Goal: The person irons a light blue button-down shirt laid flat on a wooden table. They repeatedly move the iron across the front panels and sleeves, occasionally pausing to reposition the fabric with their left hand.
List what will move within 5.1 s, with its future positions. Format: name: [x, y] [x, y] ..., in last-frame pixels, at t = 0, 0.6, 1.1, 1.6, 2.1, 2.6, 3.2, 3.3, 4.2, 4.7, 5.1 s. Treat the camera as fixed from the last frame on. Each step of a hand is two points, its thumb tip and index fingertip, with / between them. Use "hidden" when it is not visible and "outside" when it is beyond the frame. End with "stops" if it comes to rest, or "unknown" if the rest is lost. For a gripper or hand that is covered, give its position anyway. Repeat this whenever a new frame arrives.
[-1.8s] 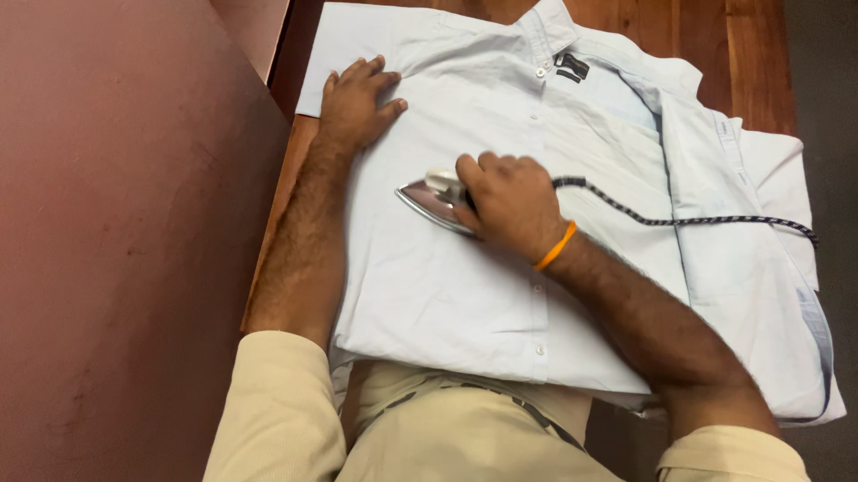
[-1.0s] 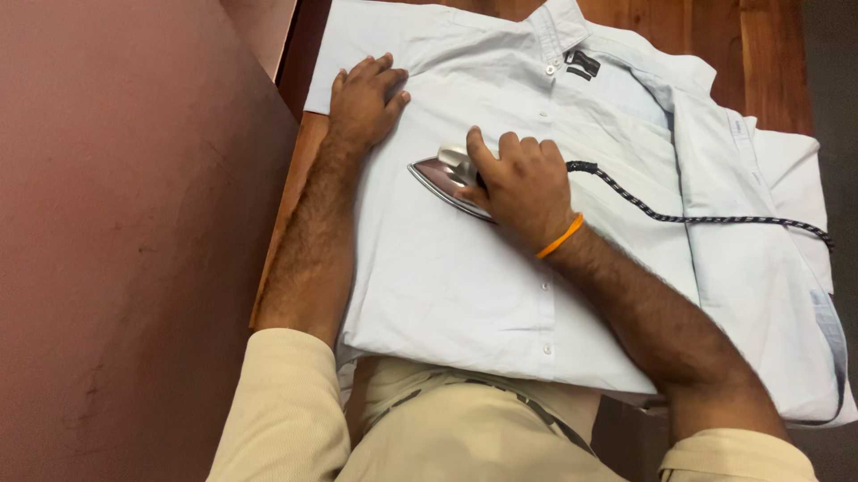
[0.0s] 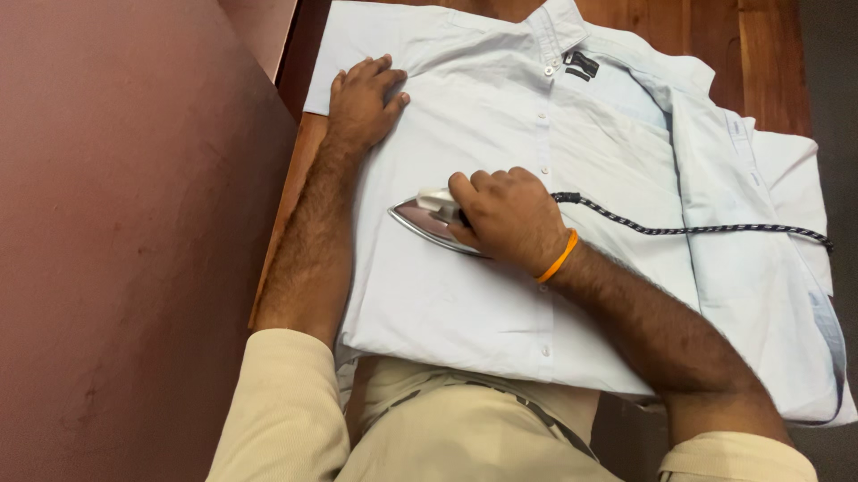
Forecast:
chrome corded iron: [459, 221] [460, 216] [460, 217] [462, 216] [461, 216] [461, 215] [452, 263] [444, 282] [457, 234] [449, 233] [470, 132]
right hand: [451, 223]/[468, 198] [451, 219]/[472, 195] [451, 219]/[474, 197] [451, 219]/[474, 195] [451, 220]/[474, 196] [451, 216]/[468, 187] [438, 272]/[438, 239] [439, 288]/[435, 262] [452, 243]/[448, 205] [440, 234]/[452, 208] [456, 129]/[476, 95]

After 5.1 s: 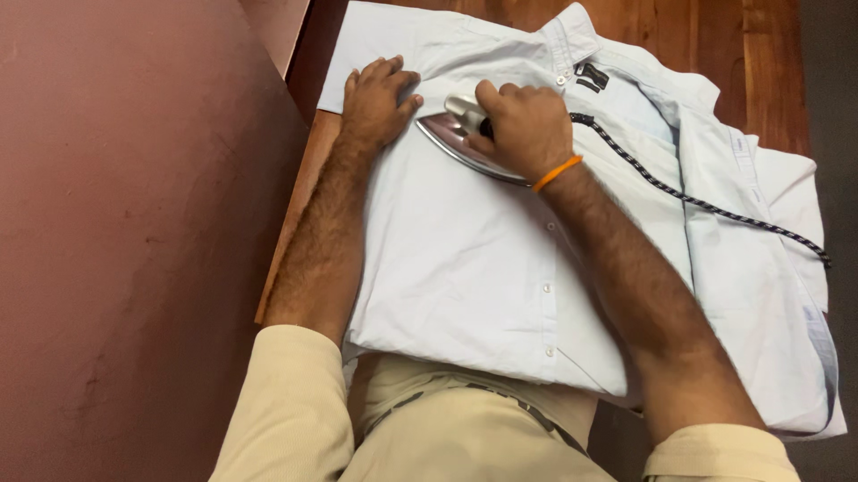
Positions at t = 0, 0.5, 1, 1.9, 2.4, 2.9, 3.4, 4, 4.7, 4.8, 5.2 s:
chrome corded iron: [481, 139] [450, 274] [449, 262] [453, 249] [476, 219] [450, 281] [465, 230] [478, 201] stops
right hand: [467, 135]/[489, 104] [441, 289]/[461, 263] [439, 276]/[460, 249] [442, 262]/[463, 229] [468, 225]/[487, 201] [444, 299]/[455, 265] [449, 233]/[460, 194] [468, 204]/[473, 155] [470, 211]/[474, 166] [467, 209]/[472, 163] [468, 213]/[492, 200]

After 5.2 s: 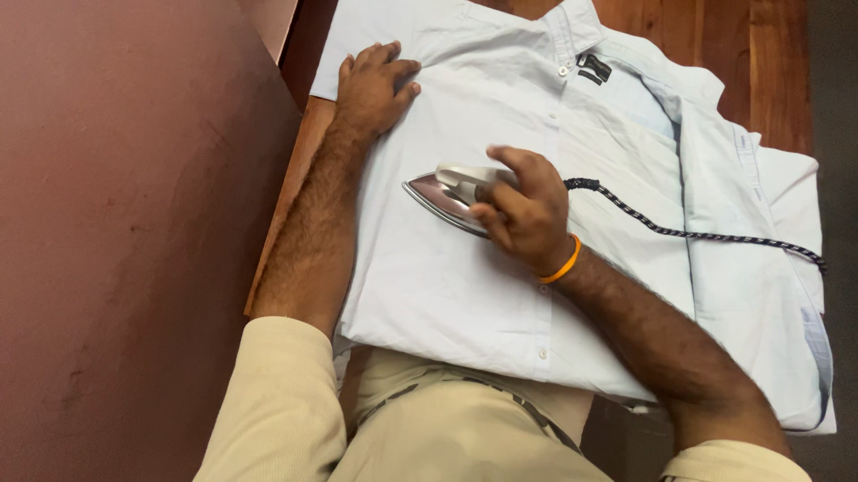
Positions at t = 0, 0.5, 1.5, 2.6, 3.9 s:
chrome corded iron: [473, 198] [473, 200] [476, 198] [461, 255] [475, 195]
right hand: [462, 206]/[487, 192] [482, 201]/[502, 220] [469, 193]/[482, 159] [447, 269]/[455, 234] [464, 206]/[488, 166]

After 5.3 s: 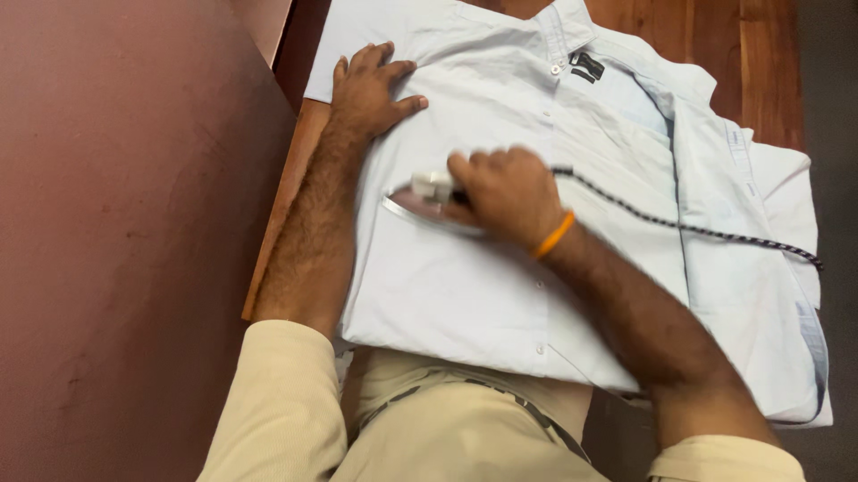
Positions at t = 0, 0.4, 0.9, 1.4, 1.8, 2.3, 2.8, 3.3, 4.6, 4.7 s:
chrome corded iron: [456, 202] [463, 177] [444, 254] [442, 246] [444, 243] [447, 231] [450, 224] [459, 212] [467, 195] [467, 193]
left hand: [426, 107]/[410, 66] [426, 108]/[411, 67] [426, 104]/[411, 66] [422, 97]/[410, 65] [418, 89]/[401, 52] [417, 83]/[402, 56] [416, 81]/[403, 56] [413, 80]/[402, 57] [417, 91]/[412, 74] [422, 92]/[414, 69]
right hand: [438, 203]/[469, 178] [449, 179]/[472, 146] [433, 269]/[459, 240] [432, 260]/[459, 232] [431, 259]/[459, 230] [437, 242]/[464, 216] [441, 232]/[469, 206] [447, 218]/[471, 179] [457, 202]/[466, 146] [455, 202]/[478, 156]

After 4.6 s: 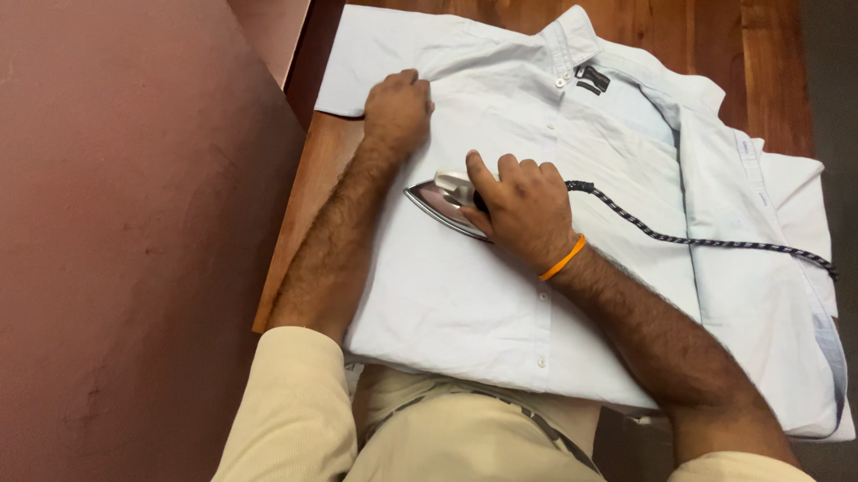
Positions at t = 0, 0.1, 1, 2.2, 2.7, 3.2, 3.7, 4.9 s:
chrome corded iron: [473, 205] [473, 203] [447, 295] [456, 228] [460, 243] [453, 252] [457, 240] [465, 217]
left hand: [427, 105]/[422, 89] [431, 106]/[424, 84] [439, 112]/[427, 77] [439, 113]/[427, 78] [439, 111]/[427, 77] [437, 114]/[417, 77] stops
right hand: [464, 212]/[473, 157] [462, 212]/[484, 167] [454, 327]/[454, 280] [442, 236]/[461, 199] [451, 246]/[464, 223] [448, 265]/[461, 231] [453, 253]/[467, 220] [453, 212]/[459, 181]

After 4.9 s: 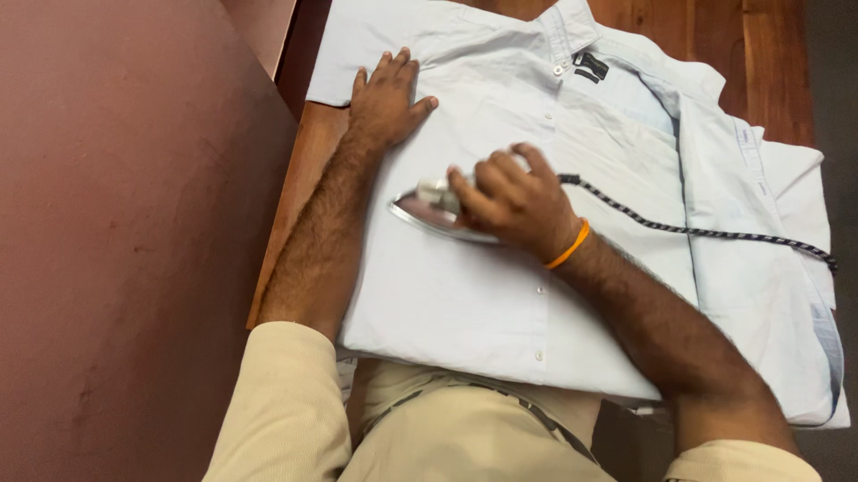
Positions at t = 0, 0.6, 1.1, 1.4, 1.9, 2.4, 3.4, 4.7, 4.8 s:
chrome corded iron: [461, 209] [450, 291] [470, 189] [464, 204] [457, 231] [459, 230] [456, 224] [459, 215] [463, 203]
right hand: [449, 203]/[455, 172] [470, 291]/[458, 276] [470, 199]/[471, 138] [471, 218]/[477, 182] [471, 237]/[469, 208] [476, 242]/[462, 205] [451, 227]/[457, 193] [447, 221]/[453, 180] [453, 208]/[456, 161]

